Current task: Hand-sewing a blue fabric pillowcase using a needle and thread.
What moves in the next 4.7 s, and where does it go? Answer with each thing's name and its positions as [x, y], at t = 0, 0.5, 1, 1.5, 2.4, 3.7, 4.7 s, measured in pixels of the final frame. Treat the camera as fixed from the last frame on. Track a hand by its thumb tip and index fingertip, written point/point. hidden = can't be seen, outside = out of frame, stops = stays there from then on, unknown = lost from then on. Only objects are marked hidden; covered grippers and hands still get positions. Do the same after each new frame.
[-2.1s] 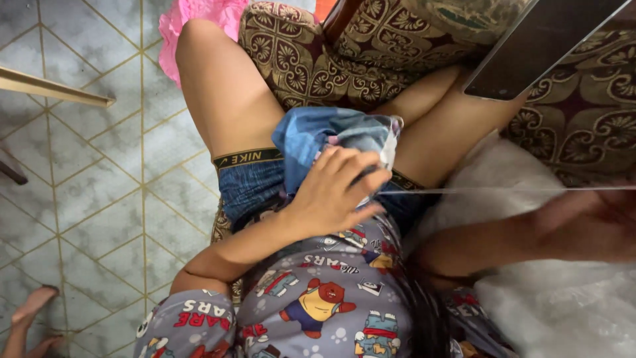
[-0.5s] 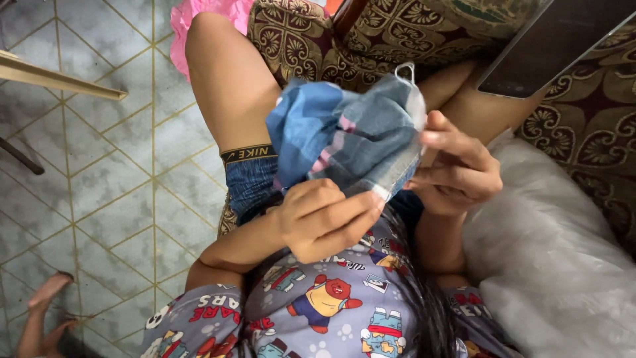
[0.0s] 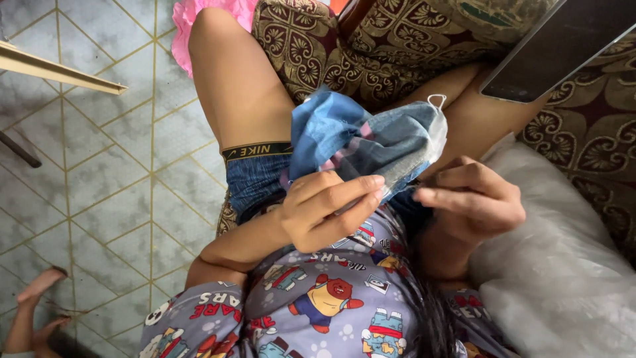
blue patterned fabric pillowcase: [366, 144] [366, 145] [370, 147] [371, 156] [372, 157] [379, 144] [347, 111]
sewing needle with white thread: [414, 186] [405, 196] [401, 196] [406, 211] [403, 214] [377, 201] [593, 286]
left hand: [373, 198]/[377, 196] [368, 201]/[386, 193] [379, 200]/[393, 193] [375, 220]/[398, 224] [363, 214]/[404, 229] [373, 214]/[375, 215] [326, 125]/[320, 113]
right hand: [440, 196]/[422, 192] [409, 206]/[415, 202] [404, 202]/[410, 198] [405, 212]/[415, 210] [411, 211]/[415, 211] [405, 176]/[411, 171] [551, 290]/[543, 262]

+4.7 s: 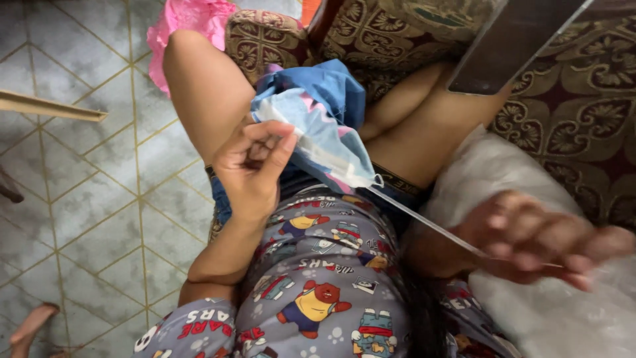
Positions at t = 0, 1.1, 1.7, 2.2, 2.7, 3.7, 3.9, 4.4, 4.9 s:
blue patterned fabric pillowcase: [313, 119] [315, 122] [317, 126] [318, 127] [320, 126] [326, 124] stops
sewing needle with white thread: [552, 266] [600, 235] [384, 187] [350, 178] [348, 176] [347, 174] [346, 173] [341, 178] [343, 179]
left hand: [294, 135]/[287, 124] [330, 170]/[333, 149] [338, 174]/[339, 145] [343, 176]/[342, 144] [343, 177]/[344, 147] [334, 171]/[355, 150] [336, 169]/[350, 145] [337, 157]/[336, 142] [337, 159]/[337, 143]
right hand: [515, 273]/[507, 248] [498, 177]/[497, 170] [400, 180]/[397, 178] [361, 169]/[362, 174] [357, 169]/[358, 175] [349, 172]/[352, 172] [351, 171]/[352, 175] [340, 176]/[345, 176] [343, 178]/[348, 175]

